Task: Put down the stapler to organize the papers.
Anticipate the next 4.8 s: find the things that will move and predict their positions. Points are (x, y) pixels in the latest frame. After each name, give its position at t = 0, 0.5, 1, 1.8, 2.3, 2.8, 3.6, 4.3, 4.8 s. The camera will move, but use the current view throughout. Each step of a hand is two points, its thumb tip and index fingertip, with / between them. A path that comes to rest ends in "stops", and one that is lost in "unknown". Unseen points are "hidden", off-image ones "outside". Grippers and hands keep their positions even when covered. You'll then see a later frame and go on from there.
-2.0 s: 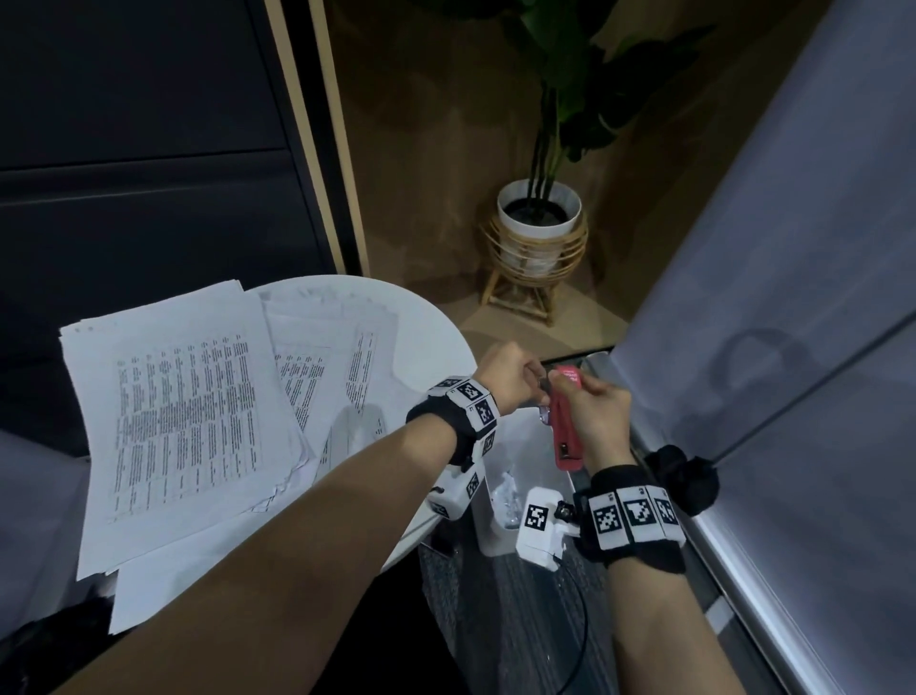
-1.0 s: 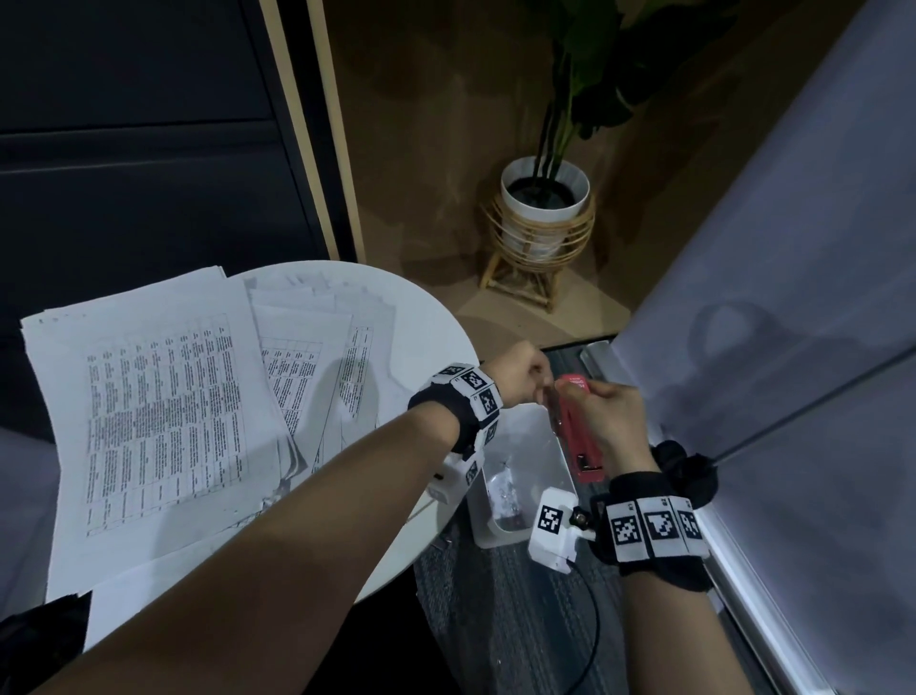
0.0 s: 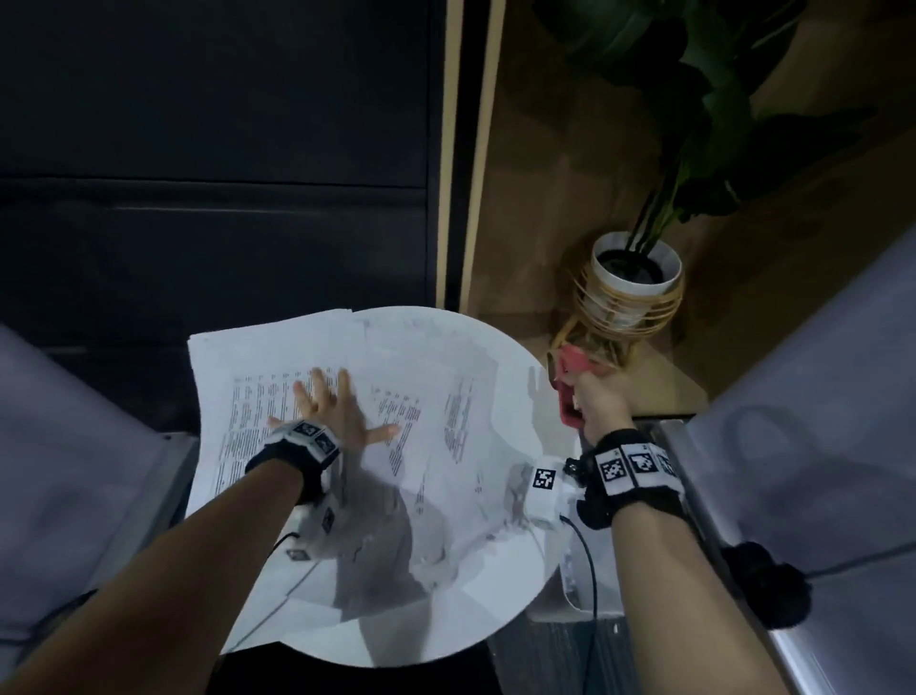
red stapler: (571, 383) (490, 333) (482, 334) (467, 371) stops
stack of printed papers: (279, 437) (279, 437) (279, 437) (324, 461) (330, 466) (309, 321) (317, 334) (341, 364) (333, 403)
left hand: (409, 417)/(339, 370) (377, 451)/(325, 381) (372, 446)/(327, 380) (261, 461)/(212, 426) (265, 468)/(258, 454) (242, 329)/(215, 349) (244, 307)/(234, 287) (205, 366)/(203, 338) (217, 396)/(216, 359)
right hand: (561, 373)/(565, 368) (498, 346)/(500, 353) (454, 351)/(476, 339) (380, 430)/(427, 410) (372, 439)/(416, 427) (392, 323)/(387, 321) (374, 333)/(427, 287) (464, 356)/(471, 335) (460, 380)/(474, 331)

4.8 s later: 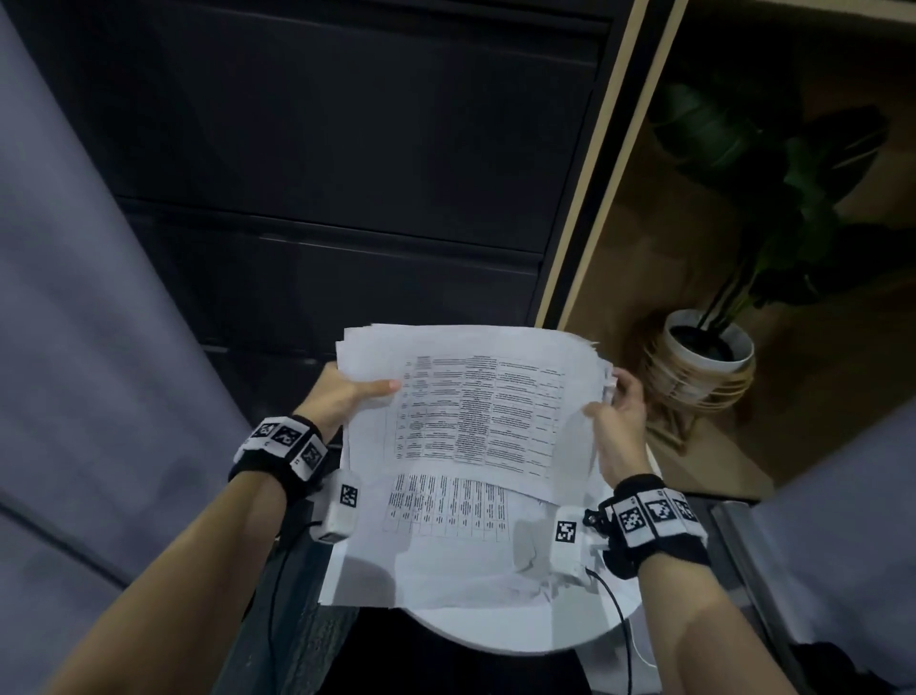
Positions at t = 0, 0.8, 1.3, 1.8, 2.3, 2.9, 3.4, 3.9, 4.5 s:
stack of printed papers: (475, 413) (485, 388) (481, 383) (488, 328) (472, 354) (472, 354) (451, 329) (477, 384) (476, 395)
left hand: (407, 389)/(398, 363) (400, 359)/(394, 335) (442, 322)/(445, 309) (433, 320)/(433, 308) (446, 324)/(412, 317) (442, 279)/(410, 280) (374, 296)/(367, 314) (381, 347)/(372, 339) (407, 364)/(396, 350)
right hand: (584, 409)/(602, 370) (599, 393)/(625, 355) (523, 343)/(529, 327) (539, 331)/(543, 318) (525, 362)/(566, 333) (550, 327)/(577, 305) (537, 379)/(545, 380) (573, 385)/(574, 366) (571, 406)/(579, 373)

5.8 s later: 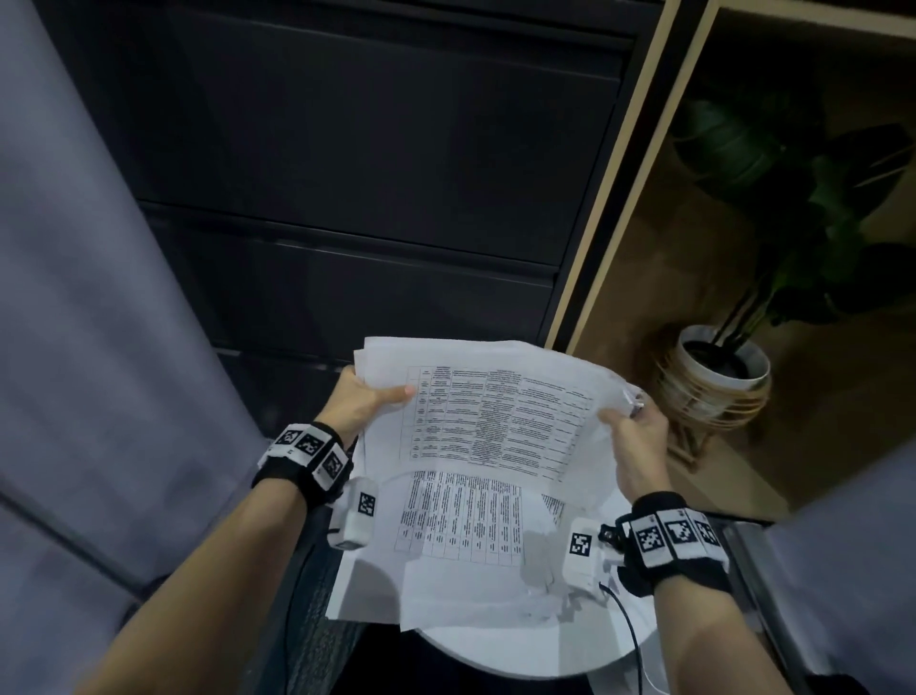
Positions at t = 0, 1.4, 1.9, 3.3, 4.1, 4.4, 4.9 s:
stack of printed papers: (497, 420) (475, 410) (490, 346) (487, 479) (480, 477) (473, 483) (489, 411)
left hand: (417, 391)/(413, 368) (380, 360)/(388, 353) (406, 345)/(411, 332) (427, 419)/(420, 405) (423, 404)/(413, 426) (447, 399)/(448, 411) (441, 345)/(437, 323)
right hand: (601, 415)/(608, 384) (490, 372)/(476, 368) (571, 300)/(556, 292) (564, 448)/(572, 441) (554, 443)/(560, 436) (548, 435)/(548, 431) (562, 377)/(560, 364)

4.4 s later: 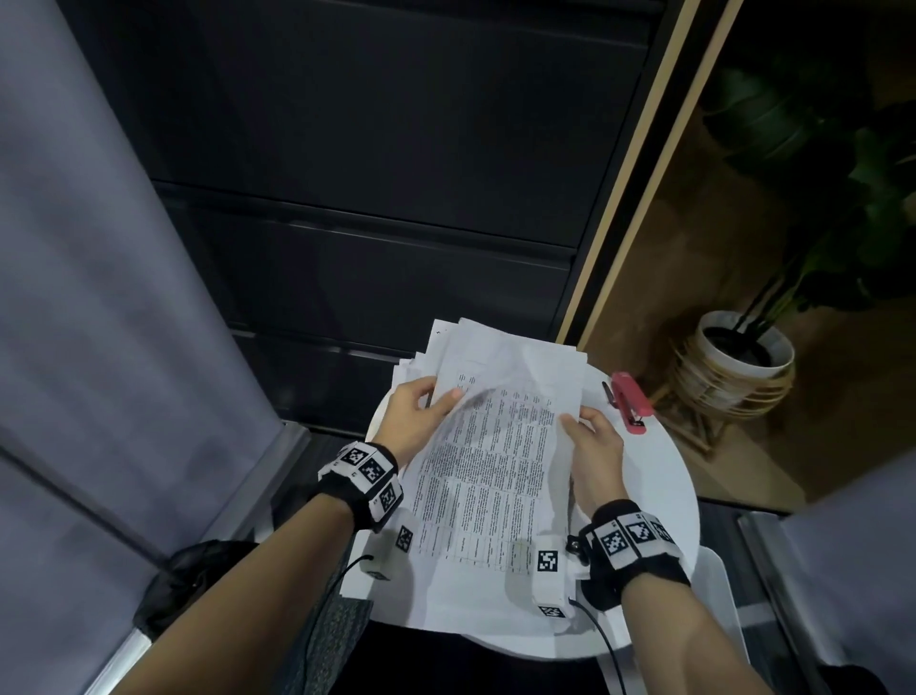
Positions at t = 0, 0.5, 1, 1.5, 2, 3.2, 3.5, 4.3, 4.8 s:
stack of printed papers: (487, 466) (505, 394) (504, 343) (504, 316) (508, 319) (502, 366) (497, 335) (498, 348) (505, 367)
left hand: (461, 382)/(462, 394) (456, 327)/(452, 304) (460, 301)/(458, 288) (465, 289)/(453, 273) (467, 268)/(459, 263) (470, 324)/(455, 307) (454, 293)/(447, 285) (418, 343)/(406, 324) (429, 354)/(423, 334)
right hand: (563, 420)/(563, 415) (580, 361)/(578, 347) (568, 333)/(581, 307) (574, 321)/(601, 295) (577, 301)/(621, 266) (565, 365)/(577, 361) (556, 352)/(586, 325) (602, 367)/(603, 356) (609, 386)/(633, 348)

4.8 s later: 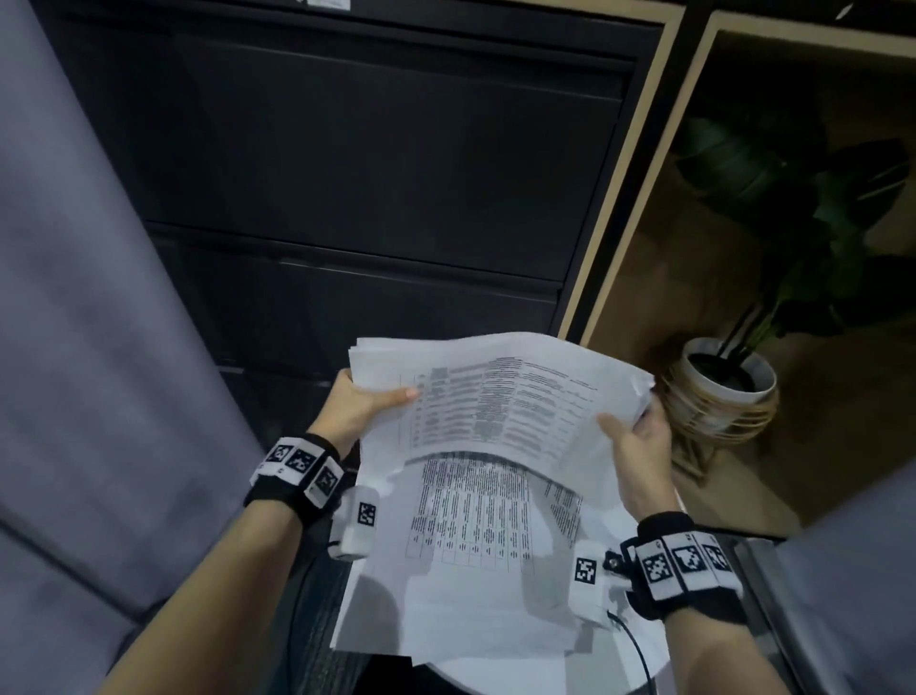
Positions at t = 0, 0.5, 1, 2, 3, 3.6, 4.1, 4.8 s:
stack of printed papers: (497, 404) (494, 427) (494, 431) (479, 420) (480, 401) (486, 463) (480, 465) (473, 467)
left hand: (421, 393)/(414, 372) (409, 361)/(406, 370) (396, 352)/(400, 357) (414, 401)/(415, 389) (437, 360)/(428, 340) (438, 377)/(446, 387) (412, 375)/(418, 360) (410, 379)/(404, 343)
right hand: (599, 421)/(621, 382) (603, 437)/(613, 400) (602, 435)/(614, 401) (462, 413)/(445, 343) (557, 357)/(556, 349) (593, 366)/(591, 364) (590, 375)/(588, 373) (577, 388)/(577, 386)

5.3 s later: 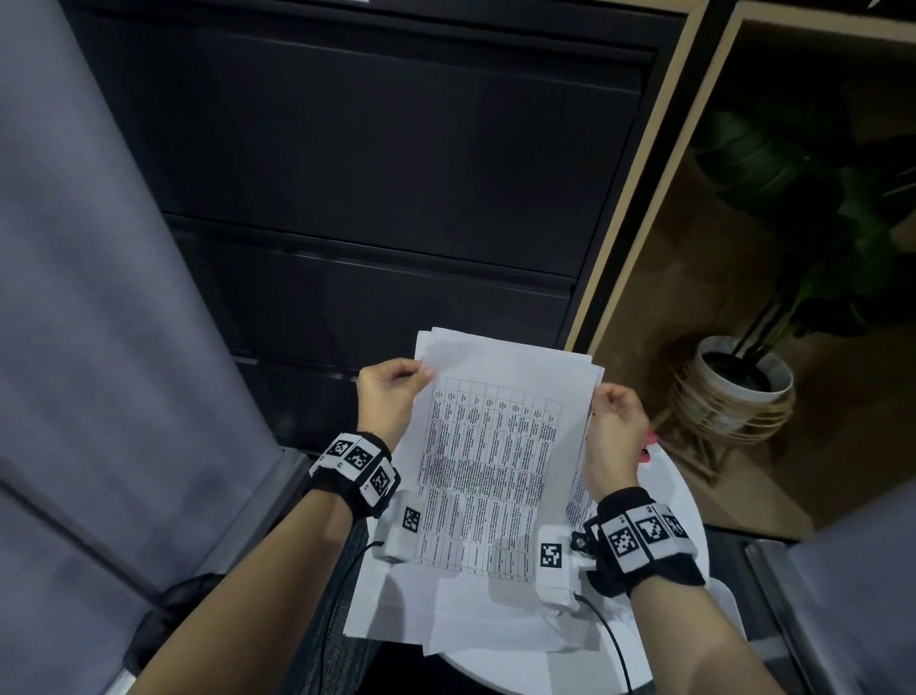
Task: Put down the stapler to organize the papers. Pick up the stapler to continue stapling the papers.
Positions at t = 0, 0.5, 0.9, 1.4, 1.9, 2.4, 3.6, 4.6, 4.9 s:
red stapler: (648, 443) (648, 443) (648, 443) (648, 443) (648, 443) (648, 443) (611, 392) (498, 404) (495, 403)
stack of printed papers: (490, 470) (489, 470) (487, 475) (487, 480) (481, 487) (475, 496) (462, 568) stops
left hand: (431, 369)/(429, 373) (427, 371)/(423, 350) (422, 370)/(419, 367) (420, 376)/(415, 375) (428, 392)/(424, 390) (432, 401)/(431, 398) (470, 470)/(457, 416) (495, 482)/(471, 419) (494, 481)/(471, 419)
right hand: (598, 389)/(599, 390) (593, 389)/(594, 387) (599, 390)/(598, 385) (610, 385)/(607, 379) (584, 387)/(578, 379) (595, 381)/(586, 383) (615, 412)/(623, 423) (510, 416)/(506, 422) (500, 414)/(509, 432)

